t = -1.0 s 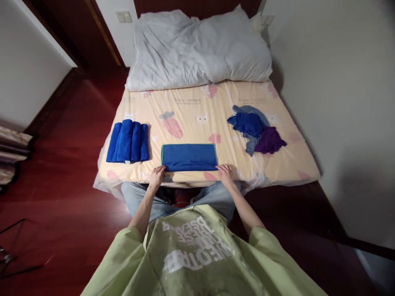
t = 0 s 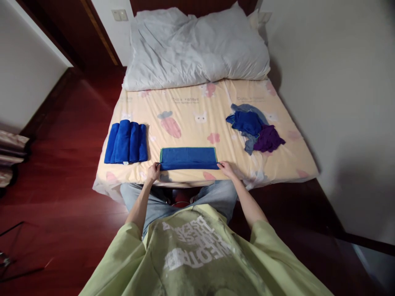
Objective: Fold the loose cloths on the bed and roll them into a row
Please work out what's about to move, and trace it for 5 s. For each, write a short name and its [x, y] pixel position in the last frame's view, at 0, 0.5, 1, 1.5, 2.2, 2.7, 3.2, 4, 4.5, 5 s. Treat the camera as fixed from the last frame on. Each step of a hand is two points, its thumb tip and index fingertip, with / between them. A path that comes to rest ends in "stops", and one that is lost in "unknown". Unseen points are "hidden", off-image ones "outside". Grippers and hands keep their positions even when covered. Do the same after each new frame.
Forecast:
muted blue towel with green edging: [188, 159] [188, 158] [188, 158] [189, 157] [188, 154] [188, 152] [188, 152] [188, 149] stops
left hand: [159, 164]/[160, 164] [160, 163]/[160, 162] [160, 166]/[163, 164] [161, 169]/[166, 163] [158, 158]/[159, 156] [158, 157]/[160, 155] [160, 160]/[163, 155] [160, 150]/[161, 149] [162, 147]/[162, 146] [169, 155]/[172, 148]
right hand: [216, 164]/[218, 166] [216, 163]/[217, 163] [218, 167]/[213, 164] [217, 167]/[212, 163] [215, 157]/[215, 157] [213, 155]/[215, 154] [214, 161]/[209, 157] [212, 150]/[213, 150] [212, 148]/[213, 145] [209, 154]/[205, 149]

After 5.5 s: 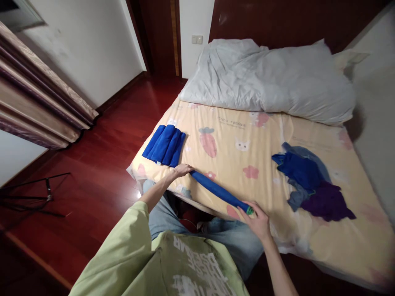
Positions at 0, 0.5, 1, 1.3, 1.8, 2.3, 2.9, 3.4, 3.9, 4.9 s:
muted blue towel with green edging: [219, 191] [193, 175] [188, 147] [185, 146] [186, 147] [190, 142] [188, 148] stops
royal blue towel with green edging: [301, 170] [301, 170] [301, 170] [301, 170] [301, 170] [301, 170] [301, 170] [301, 170] [294, 162] [234, 203]
left hand: [189, 170]/[194, 171] [195, 151]/[195, 155] [193, 132]/[192, 135] [190, 132]/[190, 134] [192, 137]/[196, 136] [195, 158]/[196, 151] [207, 224]/[210, 228] unknown
right hand: [242, 208]/[242, 203] [199, 208]/[188, 202] [183, 172]/[180, 173] [179, 172]/[175, 173] [176, 173]/[175, 170] [181, 195]/[179, 187] [252, 203]/[248, 199] [274, 167]/[275, 164] [264, 178]/[260, 179] [213, 222]/[209, 218]

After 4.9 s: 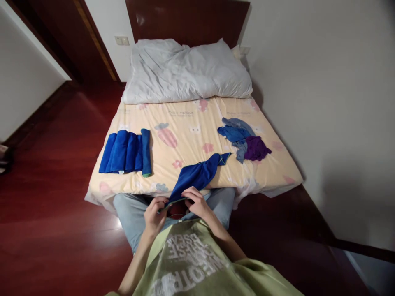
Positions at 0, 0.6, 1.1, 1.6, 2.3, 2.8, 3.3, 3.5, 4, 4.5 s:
muted blue towel with green edging: [146, 152] [146, 152] [146, 152] [146, 152] [146, 152] [146, 152] [146, 152] [146, 152] [144, 144] [143, 150]
royal blue towel with green edging: [196, 175] [153, 186] [144, 176] [144, 181] [167, 180] [185, 182] [197, 174] [203, 162] [194, 160] [194, 160]
left hand: [168, 203]/[165, 210] [112, 182]/[97, 200] [56, 149]/[33, 160] [58, 154]/[49, 154] [78, 158]/[74, 159] [73, 190]/[66, 189] [143, 137]/[140, 139] [157, 136]/[156, 138] [150, 162]/[145, 158] [149, 170]/[143, 168]
right hand: [186, 199]/[181, 197] [203, 181]/[200, 181] [216, 165]/[213, 164] [202, 181]/[199, 180] [237, 158]/[238, 157] [282, 175]/[284, 172] [261, 139]/[264, 143] [239, 136]/[240, 136] [174, 134]/[175, 132] [140, 136]/[147, 131]

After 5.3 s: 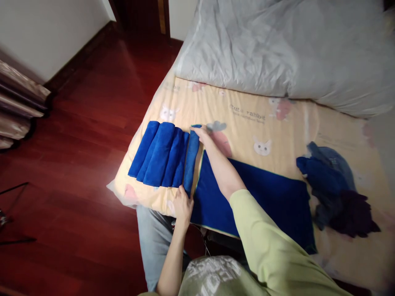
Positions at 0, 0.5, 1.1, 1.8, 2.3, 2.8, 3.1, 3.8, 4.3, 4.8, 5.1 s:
royal blue towel with green edging: [256, 193] [256, 193] [256, 193] [256, 193] [256, 193] [256, 193] [256, 193] [256, 193] [256, 193] [256, 193] [248, 196]
left hand: [188, 194]/[184, 186] [190, 191]/[183, 184] [191, 192]/[188, 189] [185, 192]/[181, 190] [187, 192]/[185, 195] [187, 191]/[184, 194] [184, 192]/[179, 190] [200, 160]/[203, 149] [201, 146]/[201, 134] [206, 157]/[208, 146] [210, 214]/[211, 200]
right hand: [193, 128]/[193, 127] [190, 126]/[190, 126] [195, 126]/[193, 124] [189, 124]/[192, 118] [191, 133]/[200, 127] [189, 128]/[192, 123] [188, 134]/[193, 126] [275, 219]/[279, 204] [284, 254]/[283, 242] [310, 256]/[309, 246] [317, 244]/[316, 239]

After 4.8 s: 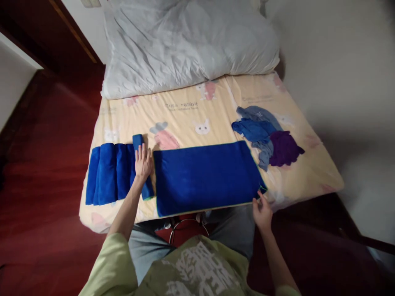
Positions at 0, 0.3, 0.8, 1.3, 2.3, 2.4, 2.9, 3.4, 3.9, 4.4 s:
left hand: [151, 161]/[151, 151] [172, 206]/[171, 193] [178, 207]/[174, 195] [183, 191]/[179, 179] [222, 208]/[218, 195] [223, 209]/[219, 195] [220, 213]/[220, 202] [222, 207]/[212, 201] [218, 205]/[213, 202] [209, 214]/[203, 207]
right hand: [254, 199]/[256, 191] [261, 187]/[263, 183] [276, 199]/[270, 194] [247, 191]/[248, 180] [204, 179]/[201, 168] [200, 173]/[196, 163] [198, 149]/[194, 144] [200, 149]/[200, 147] [200, 153]/[199, 152] [212, 137]/[211, 133]

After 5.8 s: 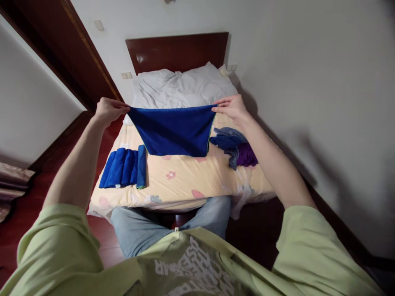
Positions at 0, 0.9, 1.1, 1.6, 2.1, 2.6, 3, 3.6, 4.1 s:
royal blue towel with green edging: [174, 130] [181, 145] [183, 169] [184, 174] [185, 177] [186, 179] [185, 178] [185, 177] [184, 174]
left hand: [129, 108]/[121, 110] [152, 158]/[151, 157] [160, 188]/[160, 188] [158, 191]/[157, 193] [159, 168]/[160, 169] [164, 163]/[165, 163] [163, 158]/[164, 159] [163, 158]/[164, 158] [175, 190]/[175, 182]
right hand: [209, 109]/[214, 102] [211, 152]/[212, 153] [207, 182]/[210, 184] [211, 187]/[213, 189] [210, 166]/[209, 165] [203, 160]/[203, 159] [204, 158]/[205, 159] [205, 158]/[206, 156] [195, 184]/[195, 176]

